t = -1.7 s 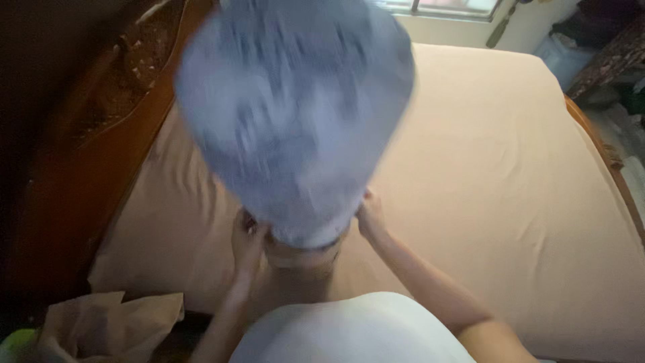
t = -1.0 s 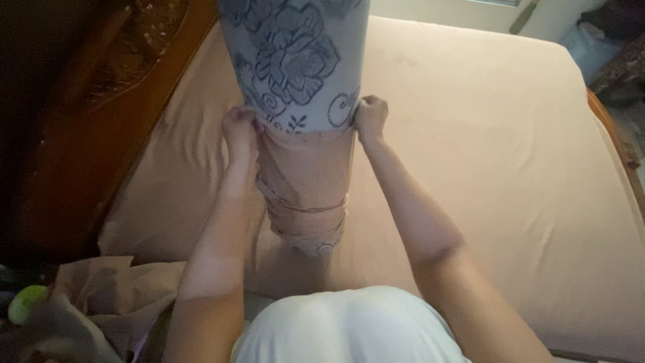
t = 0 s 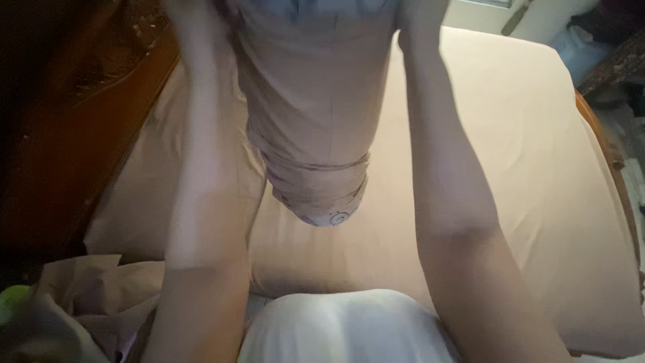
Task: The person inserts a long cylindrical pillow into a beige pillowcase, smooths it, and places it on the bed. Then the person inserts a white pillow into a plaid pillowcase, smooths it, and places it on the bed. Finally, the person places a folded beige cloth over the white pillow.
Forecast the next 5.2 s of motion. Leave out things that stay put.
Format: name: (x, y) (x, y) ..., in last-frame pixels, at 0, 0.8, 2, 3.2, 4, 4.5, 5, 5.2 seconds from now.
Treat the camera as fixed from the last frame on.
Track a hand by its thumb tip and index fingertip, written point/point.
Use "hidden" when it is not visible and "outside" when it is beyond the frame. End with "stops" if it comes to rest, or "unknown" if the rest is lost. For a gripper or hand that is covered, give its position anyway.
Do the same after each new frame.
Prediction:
blue floral bolster pillow: (317, 15) (297, 51) (303, 121) (303, 118) (299, 104) (303, 43) (306, 32) (314, 65)
beige bolster pillowcase: (317, 106) (300, 145) (305, 210) (303, 206) (305, 184) (319, 170) (310, 142) (304, 164)
left hand: outside/(215, 1) (221, 34)/(225, 34) (239, 142)/(249, 141) (235, 110)/(243, 108) (280, 141)/(288, 148) (259, 79)/(268, 79) (253, 52)/(263, 58) (251, 88)/(260, 92)

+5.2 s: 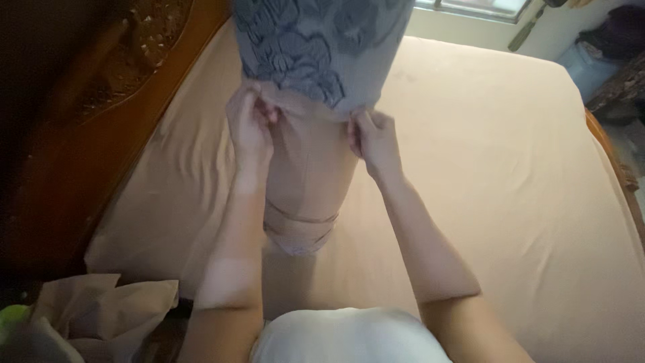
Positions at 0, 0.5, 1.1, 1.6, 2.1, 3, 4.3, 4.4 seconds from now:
blue floral bolster pillow: (317, 71) (312, 100) (303, 102) (312, 106) (313, 105) (321, 50) (328, 18) (328, 9)
beige bolster pillowcase: (305, 171) (296, 200) (291, 204) (296, 212) (300, 205) (319, 176) (323, 146) (323, 137)
left hand: (252, 93)/(261, 97) (245, 133)/(249, 139) (247, 145)/(255, 148) (291, 171)/(278, 152) (281, 174)/(260, 172) (237, 45)/(244, 72) outside/(225, 40) (205, 9)/(225, 43)
right hand: (367, 109)/(361, 130) (349, 82)/(337, 85) (316, 168)/(330, 153) (317, 183)/(337, 181) (361, 148)/(365, 154) (419, 38)/(415, 60) outside/(438, 28) (459, 8)/(442, 26)

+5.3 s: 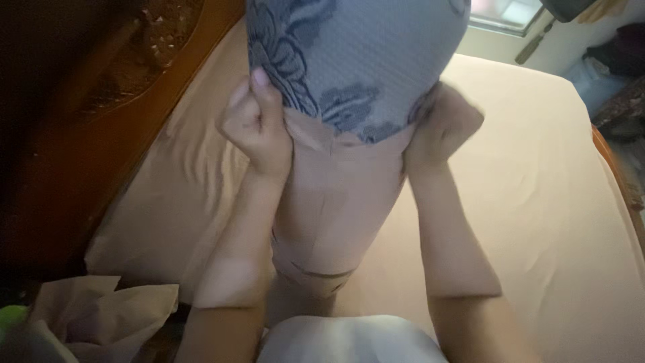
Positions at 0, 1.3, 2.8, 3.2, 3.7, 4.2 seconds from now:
blue floral bolster pillow: (348, 81) (377, 29) (384, 71) (390, 59) (370, 14) (368, 11)
beige bolster pillowcase: (331, 207) (352, 170) (348, 209) (357, 195) (352, 172) (355, 173)
left hand: (260, 74)/(273, 116) (281, 17)/(285, 67) (329, 139)/(312, 145) (331, 134)/(300, 152) (345, 36)/(311, 78) (366, 24)/(326, 73)
right hand: (443, 90)/(427, 111) (485, 8)/(470, 35) (463, 85)/(440, 134) (574, 42)/(513, 97) outside outside

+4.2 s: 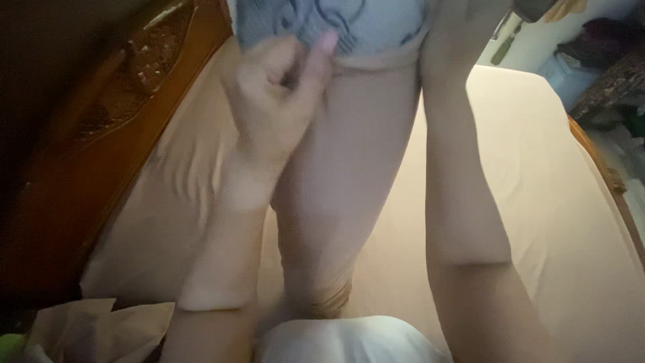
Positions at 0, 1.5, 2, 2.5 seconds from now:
blue floral bolster pillow: (338, 30) (330, 25) (270, 30) (357, 33)
beige bolster pillowcase: (338, 182) (355, 151) (337, 144) (337, 169)
left hand: (332, 42)/(300, 89) (243, 37)/(247, 83) (227, 23)/(233, 76) (312, 11)/(297, 59)
right hand: outside outside/(470, 27) unknown

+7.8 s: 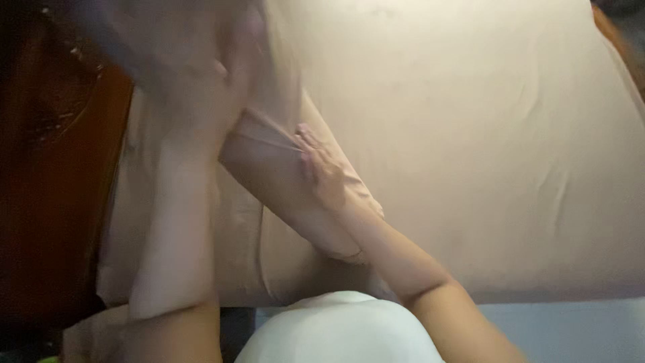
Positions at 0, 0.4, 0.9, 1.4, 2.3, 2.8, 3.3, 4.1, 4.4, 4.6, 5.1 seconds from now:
blue floral bolster pillow: hidden (407, 250) (407, 252) (419, 261) (405, 266) (403, 266) (403, 266) hidden hidden hidden hidden
beige bolster pillowcase: (277, 156) (235, 177) (242, 249) (256, 260) (254, 250) (252, 255) (260, 269) (263, 274) (270, 278) (271, 281) (274, 286)
left hand: (247, 49)/(227, 19) (185, 140)/(185, 131) (208, 240)/(194, 226) (230, 241)/(207, 229) (396, 298)/(368, 277) (380, 285)/(370, 283) (375, 288)/(369, 287) (397, 307)/(394, 306) (385, 315)/(374, 316) (392, 304)/(377, 305) (390, 303)/(371, 307)
right hand: (307, 154)/(305, 135) (234, 197)/(223, 177) (263, 253)/(257, 235) (346, 235)/(357, 222) (386, 236)/(364, 232) (383, 231)/(379, 231) (391, 236)/(387, 236) (397, 249)/(389, 252) (377, 234)/(371, 236) (364, 231)/(359, 234) (374, 246)/(366, 252)

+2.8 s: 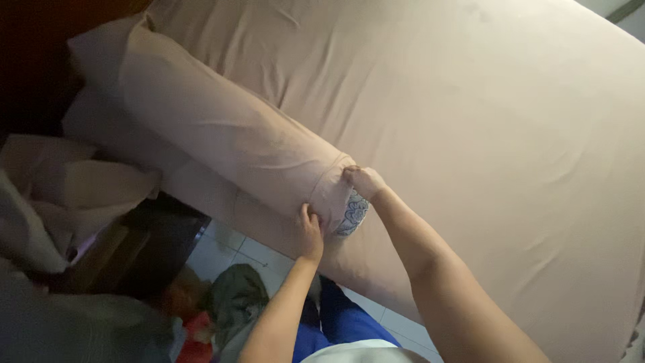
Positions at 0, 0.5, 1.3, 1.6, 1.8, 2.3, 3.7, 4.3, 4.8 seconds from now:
beige bolster pillowcase: (220, 131) (219, 147) (223, 157) (228, 165) (227, 169) (227, 173) (229, 165) (198, 146) (196, 139)
left hand: (321, 222)/(313, 216) (315, 222)/(311, 218) (327, 252)/(325, 250) (312, 252)/(303, 248) (323, 245)/(310, 240) (321, 239)/(302, 234) (362, 283)/(352, 274) (295, 246)/(263, 226) (260, 203)/(247, 179)
right hand: (352, 180)/(348, 179) (356, 188)/(352, 186) (356, 205)/(348, 205) (346, 184)/(341, 185) (337, 175)/(331, 178) (338, 194)/(328, 196) (383, 195)/(380, 194) (271, 206)/(274, 167) (270, 217)/(282, 171)

